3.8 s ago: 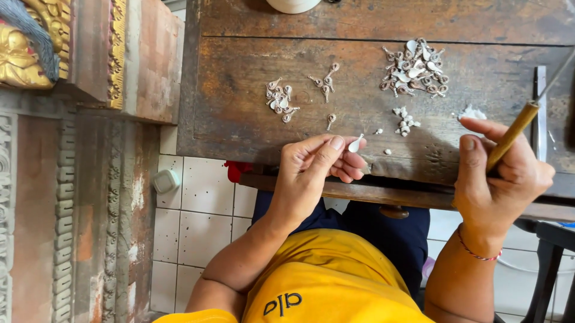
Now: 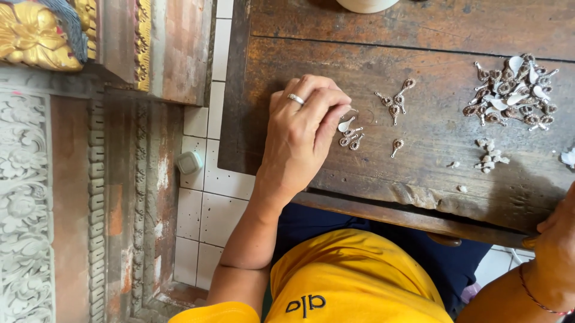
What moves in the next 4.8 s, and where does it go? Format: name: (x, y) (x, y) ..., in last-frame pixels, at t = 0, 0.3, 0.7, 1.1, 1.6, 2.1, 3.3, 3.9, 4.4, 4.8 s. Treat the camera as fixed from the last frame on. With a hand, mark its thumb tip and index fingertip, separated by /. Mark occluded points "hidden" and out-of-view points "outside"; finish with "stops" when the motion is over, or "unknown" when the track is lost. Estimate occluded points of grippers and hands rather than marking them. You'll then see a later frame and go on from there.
needle file with wooden handle: hidden hidden hidden hidden hidden hidden (442, 215) (432, 228) (435, 225) (458, 220)
small silver teardrop pendant: hidden (325, 97) (311, 94) (309, 95) (309, 96) (320, 141) (417, 223) (420, 215) (431, 220) (435, 220)
left hand: (344, 105)/(345, 105) (311, 102)/(317, 89) (309, 104)/(311, 90) (313, 104)/(308, 94) (314, 105)/(306, 101) (319, 146)/(319, 139) (410, 221)/(409, 217) (419, 214)/(418, 215) (424, 218)/(424, 217) (424, 217)/(423, 218)
right hand: (556, 197)/(563, 176) (540, 190)/(549, 162) (542, 198)/(549, 176) unknown

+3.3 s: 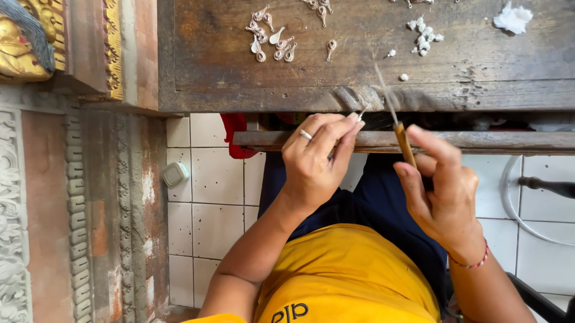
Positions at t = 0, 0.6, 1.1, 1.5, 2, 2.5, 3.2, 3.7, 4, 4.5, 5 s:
needle file with wooden handle: (398, 127) (397, 152) (399, 147) (418, 131) (382, 133) (390, 145) (396, 147) (396, 151) (397, 149) (399, 153) (463, 110)
small silver teardrop pendant: (359, 116) (361, 109) (371, 111) (375, 111) (373, 113) (372, 116) (376, 112) (373, 113) (372, 110) (376, 111) (374, 132)
left hand: (358, 125)/(356, 120) (366, 114)/(366, 119) (371, 117)/(372, 117) (372, 119)/(371, 119) (372, 115)/(371, 121) (371, 116)/(370, 122) (375, 113)/(374, 124) (373, 117)/(374, 122) (371, 113)/(373, 124) (374, 113)/(375, 127) (373, 139)/(369, 142)
right hand: (403, 165)/(418, 131) (412, 187)/(406, 157) (420, 176)/(402, 150) (426, 174)/(426, 137) (409, 165)/(389, 139) (414, 177)/(397, 148) (420, 180)/(402, 152) (420, 191)/(405, 156) (417, 192)/(406, 152) (422, 190)/(403, 155) (427, 146)/(440, 116)

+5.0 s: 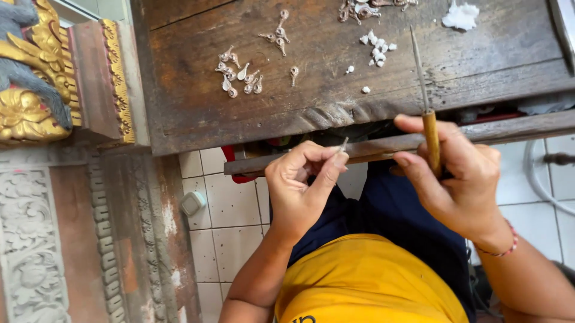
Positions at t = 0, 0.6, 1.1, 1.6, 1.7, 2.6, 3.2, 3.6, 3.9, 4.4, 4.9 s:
needle file with wooden handle: (429, 113) (385, 131) (371, 123) (393, 165) (385, 161) (368, 146) (360, 138) (361, 139) (374, 151) (413, 123) (418, 146)
small silver teardrop pendant: (342, 148) (356, 171) (341, 141) (340, 131) (340, 132) (339, 131) (339, 132) (339, 131) (339, 131) (360, 166) (370, 190)
left hand: (342, 155)/(341, 159) (349, 174)/(358, 172) (338, 149)/(341, 146) (341, 136)/(335, 146) (341, 136)/(337, 145) (335, 139)/(337, 149) (336, 136)/(336, 149) (337, 135)/(336, 147) (333, 137)/(335, 149) (358, 170)/(356, 184) (360, 196)/(368, 191)
right hand: (401, 152)/(408, 121) (369, 165)/(366, 163) (380, 160)/(392, 117) (416, 195)/(400, 169) (410, 187)/(392, 165) (396, 170)/(373, 153) (396, 158)/(364, 144) (398, 159)/(365, 143) (408, 173)/(376, 156) (388, 160)/(382, 149) (384, 181)/(381, 179)

